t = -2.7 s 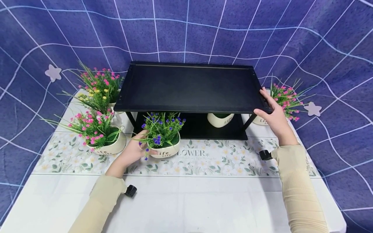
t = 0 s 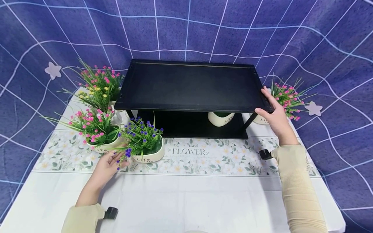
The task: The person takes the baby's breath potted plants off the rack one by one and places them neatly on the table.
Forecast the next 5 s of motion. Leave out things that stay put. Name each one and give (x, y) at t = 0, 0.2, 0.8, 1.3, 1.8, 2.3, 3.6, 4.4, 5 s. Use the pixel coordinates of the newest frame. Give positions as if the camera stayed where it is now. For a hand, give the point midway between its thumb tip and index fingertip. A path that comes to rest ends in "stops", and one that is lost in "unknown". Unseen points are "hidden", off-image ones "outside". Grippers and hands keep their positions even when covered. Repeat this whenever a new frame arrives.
left hand: (122, 153) (119, 158) (124, 169) (149, 170) (173, 157) (185, 141) (176, 108) (128, 90) (126, 100)

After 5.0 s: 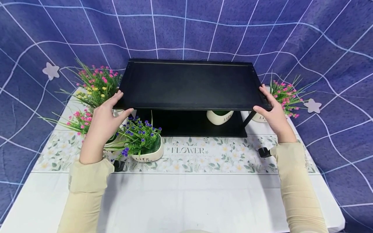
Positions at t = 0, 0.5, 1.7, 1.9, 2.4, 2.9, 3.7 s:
right hand: (252, 96) (259, 99) (230, 112) (227, 109) (225, 115) (221, 114) (217, 118)

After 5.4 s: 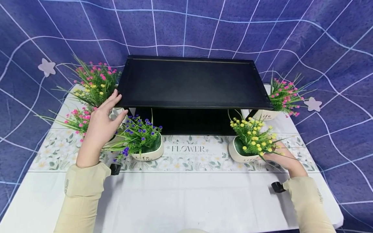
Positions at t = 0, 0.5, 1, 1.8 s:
yellow baby's breath in white pot: (249, 142) (264, 138) (278, 133) hidden

